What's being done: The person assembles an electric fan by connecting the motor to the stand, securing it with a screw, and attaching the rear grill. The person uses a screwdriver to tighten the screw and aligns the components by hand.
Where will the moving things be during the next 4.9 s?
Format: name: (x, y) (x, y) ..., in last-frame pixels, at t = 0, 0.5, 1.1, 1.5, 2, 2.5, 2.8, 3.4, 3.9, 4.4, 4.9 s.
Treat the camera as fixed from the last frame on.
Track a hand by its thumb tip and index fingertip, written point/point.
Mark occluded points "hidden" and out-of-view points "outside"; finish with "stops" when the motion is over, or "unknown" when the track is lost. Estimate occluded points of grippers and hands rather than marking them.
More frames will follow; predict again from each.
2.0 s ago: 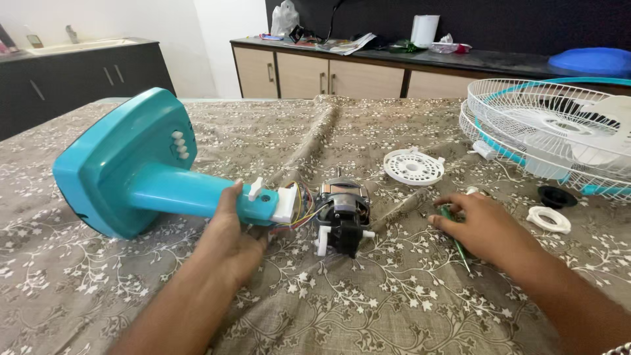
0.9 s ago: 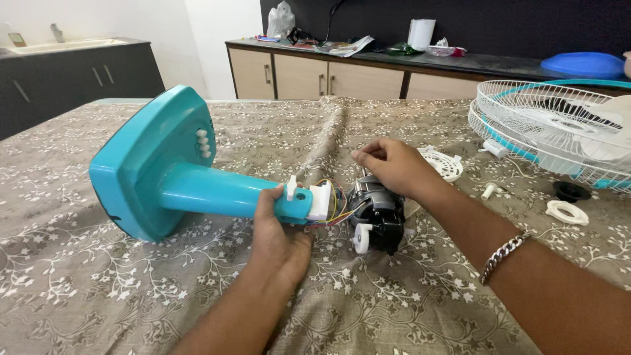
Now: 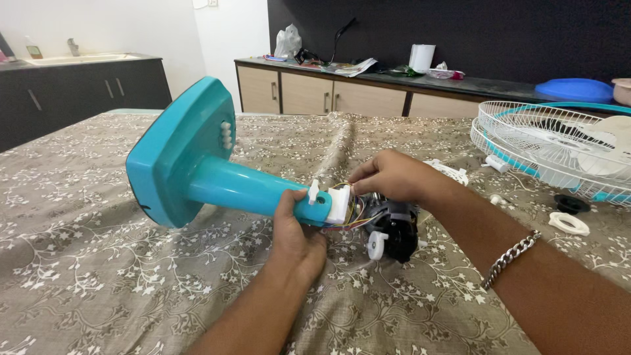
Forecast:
turquoise fan stand: (202, 174) (204, 169) (206, 169) (209, 170) (210, 169) (208, 162) (191, 177) (176, 175) (173, 171) (173, 171) (150, 187)
metal fan motor: (392, 225) (393, 225) (398, 247) (392, 219) (391, 219) (395, 189) (381, 176) (365, 198) (368, 197) (372, 193) (372, 189)
left hand: (300, 192)/(307, 191) (305, 194)/(314, 193) (302, 186)/(315, 189) (300, 187)/(306, 188) (299, 183)/(307, 186) (295, 174)/(303, 173) (275, 173)/(285, 173) (265, 174)/(275, 185) (298, 182)/(270, 205) (374, 233)/(359, 162) (382, 228)/(353, 163)
right hand: (357, 192)/(352, 185) (353, 182)/(348, 185) (337, 210)/(339, 196) (388, 160)/(397, 171) (389, 173)/(373, 185) (401, 117)/(387, 131) (392, 126)/(380, 142) (381, 160)/(370, 170) (383, 158)/(371, 169) (391, 164)/(377, 163) (411, 179)/(397, 177)

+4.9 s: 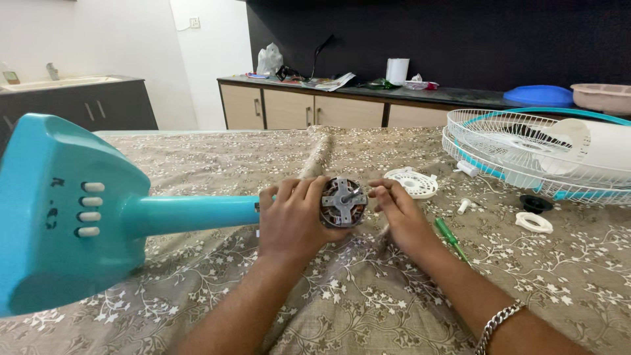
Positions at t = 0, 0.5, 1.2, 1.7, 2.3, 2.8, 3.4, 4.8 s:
turquoise fan stand: (113, 215) (123, 203) (124, 202) (111, 205) (119, 217) (123, 211) stops
metal fan motor: (342, 202) (342, 209) (341, 211) (339, 208) (337, 206) (335, 208) (337, 210) (333, 226)
left hand: (355, 240)/(322, 178) (352, 251)/(324, 181) (304, 255)/(293, 190) (292, 223)/(288, 198) (272, 214)/(281, 188) (318, 250)/(314, 172) (337, 241)/(333, 180) (313, 250)/(329, 202)
right hand: (380, 190)/(368, 188) (344, 242)/(353, 180) (345, 242)/(360, 189) (347, 236)/(358, 185) (348, 230)/(354, 177) (343, 233)/(353, 179) (348, 232)/(356, 177) (483, 220)/(475, 206)

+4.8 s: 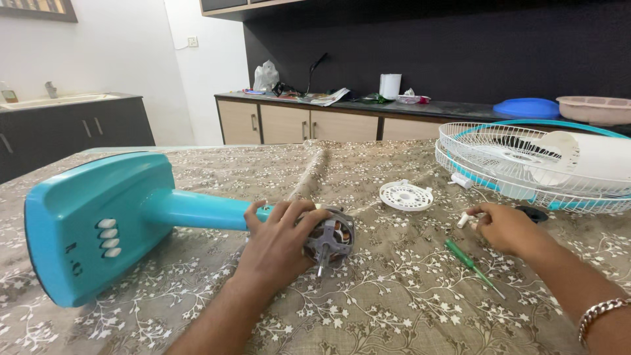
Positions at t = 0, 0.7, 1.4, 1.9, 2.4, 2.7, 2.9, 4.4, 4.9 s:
small white plastic knob: (464, 219) (467, 224) (393, 193) (362, 227) (360, 226) (364, 225) (360, 224) hidden (362, 226)
left hand: (311, 261)/(327, 212) (309, 253)/(361, 242) (322, 251)/(357, 243) (313, 257)/(355, 252) (321, 268)/(357, 265) (315, 255)/(359, 260) (307, 253)/(358, 261) (304, 262)/(358, 272) (327, 205)/(332, 174)
right hand: (478, 229)/(470, 214) (474, 231)/(465, 222) (396, 192)/(393, 192) (365, 226)/(362, 229) (368, 222)/(363, 226) (371, 221)/(366, 226) (369, 222)/(365, 226) (357, 234)/(351, 221) (361, 228)/(355, 217)

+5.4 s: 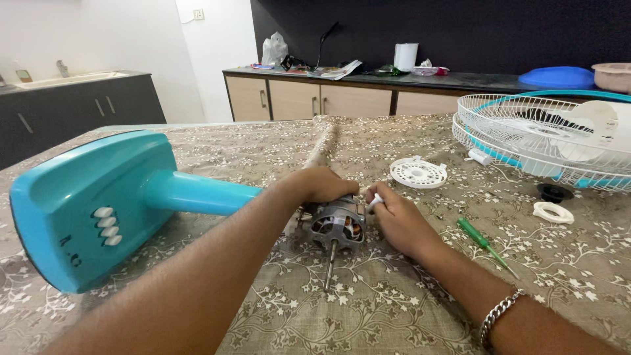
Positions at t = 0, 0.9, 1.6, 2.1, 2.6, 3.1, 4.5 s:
left hand: (358, 189)/(333, 193) (360, 190)/(343, 195) (368, 190)/(347, 192) stops
right hand: (377, 205)/(369, 205) (381, 210)/(378, 202) (369, 222)/(371, 193) (371, 224)/(371, 206) (377, 217)/(375, 206) (378, 214)/(375, 208) (383, 213)/(380, 212)

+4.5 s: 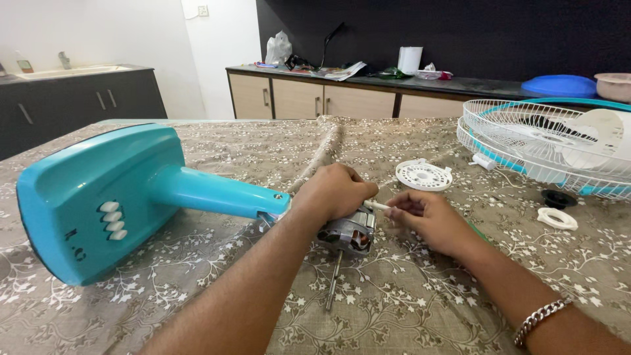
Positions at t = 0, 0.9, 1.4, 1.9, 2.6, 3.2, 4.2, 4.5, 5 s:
left hand: (372, 190)/(358, 189) (372, 190)/(359, 188) (371, 190)/(358, 188) (373, 195)/(359, 189) (381, 164)/(354, 191) (369, 180)/(356, 184) stops
right hand: (392, 213)/(388, 212) (392, 213)/(386, 198) (393, 211)/(389, 191) (391, 208)/(383, 200) (391, 215)/(382, 202) (394, 207)/(388, 193) (387, 214)/(382, 203) stops

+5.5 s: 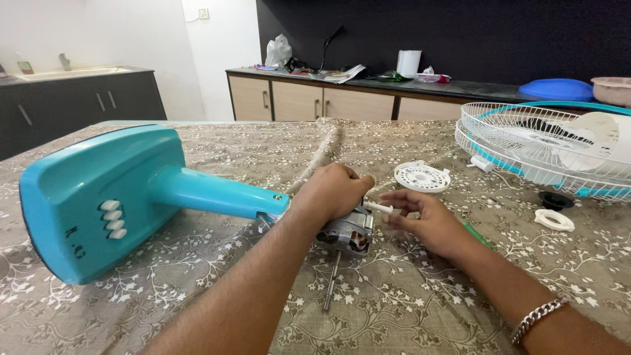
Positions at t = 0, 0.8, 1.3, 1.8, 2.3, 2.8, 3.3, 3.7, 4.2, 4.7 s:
turquoise fan stand: (136, 194) (136, 194) (136, 194) (136, 194) (136, 183) (147, 182) (143, 188) (130, 199) stops
metal fan motor: (346, 230) (346, 230) (344, 228) (344, 224) (342, 220) (344, 220) (344, 203) (344, 195) (347, 195) (346, 190)
left hand: (369, 181)/(353, 183) (372, 180)/(356, 184) (370, 181)/(349, 193) (288, 225)/(328, 179) (306, 233)/(321, 195) (318, 229)/(320, 188) (309, 211)/(318, 167) (305, 212)/(320, 164) (355, 233)/(330, 170) (358, 228)/(315, 151)
right hand: (387, 214)/(380, 203) (387, 214)/(381, 202) (383, 213)/(385, 196) (380, 227)/(383, 192) (338, 264)/(335, 194) (350, 256)/(345, 186) (353, 216)/(363, 174) (360, 200)/(362, 171) (362, 201)/(363, 171) (406, 186)/(417, 174)

